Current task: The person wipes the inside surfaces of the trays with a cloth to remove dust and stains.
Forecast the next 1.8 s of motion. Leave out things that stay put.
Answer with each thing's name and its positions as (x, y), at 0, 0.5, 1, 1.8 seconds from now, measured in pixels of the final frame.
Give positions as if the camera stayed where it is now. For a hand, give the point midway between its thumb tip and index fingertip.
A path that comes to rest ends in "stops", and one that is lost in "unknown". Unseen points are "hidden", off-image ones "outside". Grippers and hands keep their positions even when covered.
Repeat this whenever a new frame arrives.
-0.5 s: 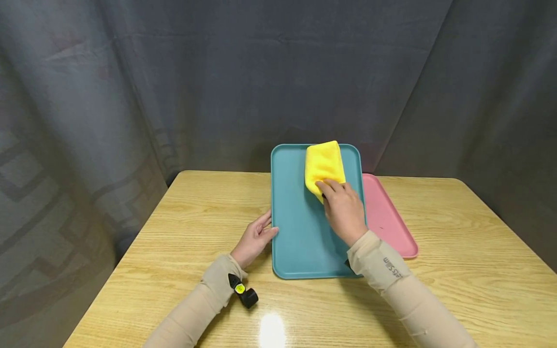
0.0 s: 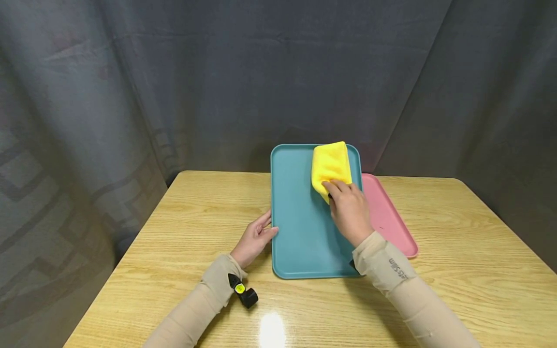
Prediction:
yellow cloth: (331, 168) (337, 169) (343, 169) hidden
right hand: (330, 191) (336, 191) (342, 190) unknown

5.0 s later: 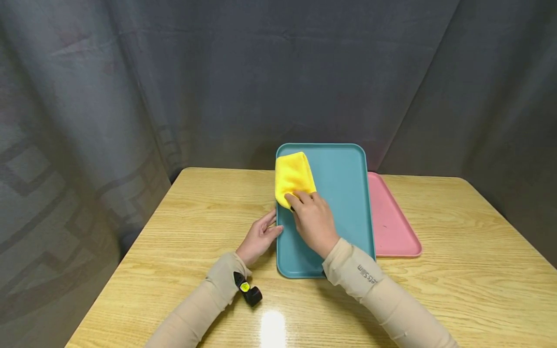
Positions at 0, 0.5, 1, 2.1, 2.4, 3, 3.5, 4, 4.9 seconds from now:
yellow cloth: (294, 178) (294, 182) (296, 182) (317, 181) (323, 181) (335, 181) (344, 180) (349, 181) (352, 183)
right hand: (292, 205) (292, 209) (295, 209) (315, 207) (321, 206) (332, 204) (342, 203) (347, 203) (349, 206)

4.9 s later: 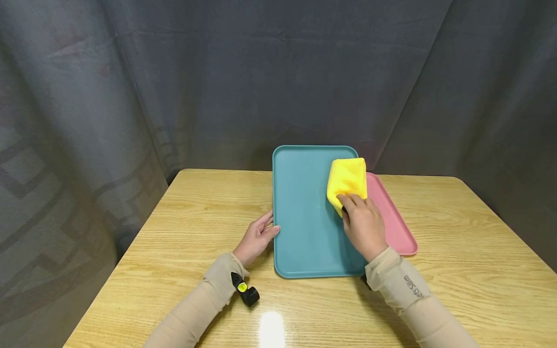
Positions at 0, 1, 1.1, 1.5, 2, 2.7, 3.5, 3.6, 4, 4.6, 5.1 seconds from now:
yellow cloth: (347, 183) (333, 184) (331, 183) (326, 183) (319, 185) (307, 187) (295, 191) (294, 192) (290, 195) (288, 200) (289, 201)
right hand: (345, 205) (331, 208) (329, 208) (323, 208) (315, 209) (305, 212) (295, 217) (294, 218) (289, 221) (285, 226) (285, 228)

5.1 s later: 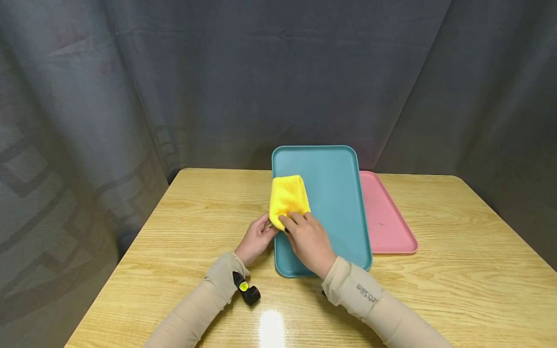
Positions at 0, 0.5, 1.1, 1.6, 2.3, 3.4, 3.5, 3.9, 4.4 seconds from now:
yellow cloth: (289, 200) (291, 201) (295, 200) (299, 200) (306, 200) (320, 199) (321, 199) (328, 198) (335, 198)
right hand: (285, 227) (287, 228) (292, 228) (297, 227) (303, 226) (317, 224) (319, 223) (325, 222) (332, 221)

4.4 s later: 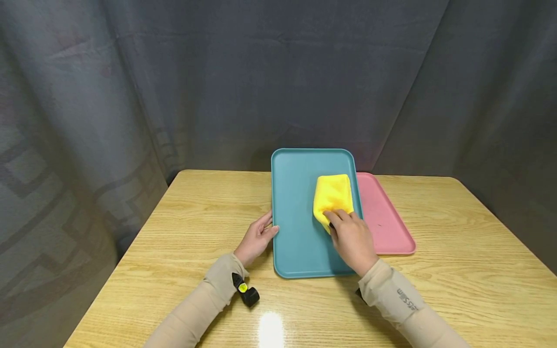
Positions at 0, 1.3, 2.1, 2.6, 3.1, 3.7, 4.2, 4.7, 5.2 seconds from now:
yellow cloth: (333, 199) (345, 198) (344, 200) (336, 200) (322, 202) (305, 204) (302, 205) (299, 205) (296, 206)
right hand: (330, 222) (343, 220) (341, 223) (333, 225) (321, 229) (305, 233) (302, 233) (298, 233) (295, 234)

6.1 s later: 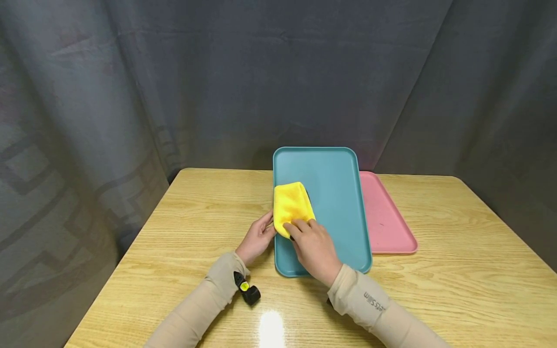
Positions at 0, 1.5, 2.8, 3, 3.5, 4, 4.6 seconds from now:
yellow cloth: (292, 208) (299, 213) (319, 210) (323, 210) (332, 209) (340, 209) (349, 208)
right hand: (291, 236) (297, 241) (319, 236) (323, 235) (331, 235) (338, 233) (345, 232)

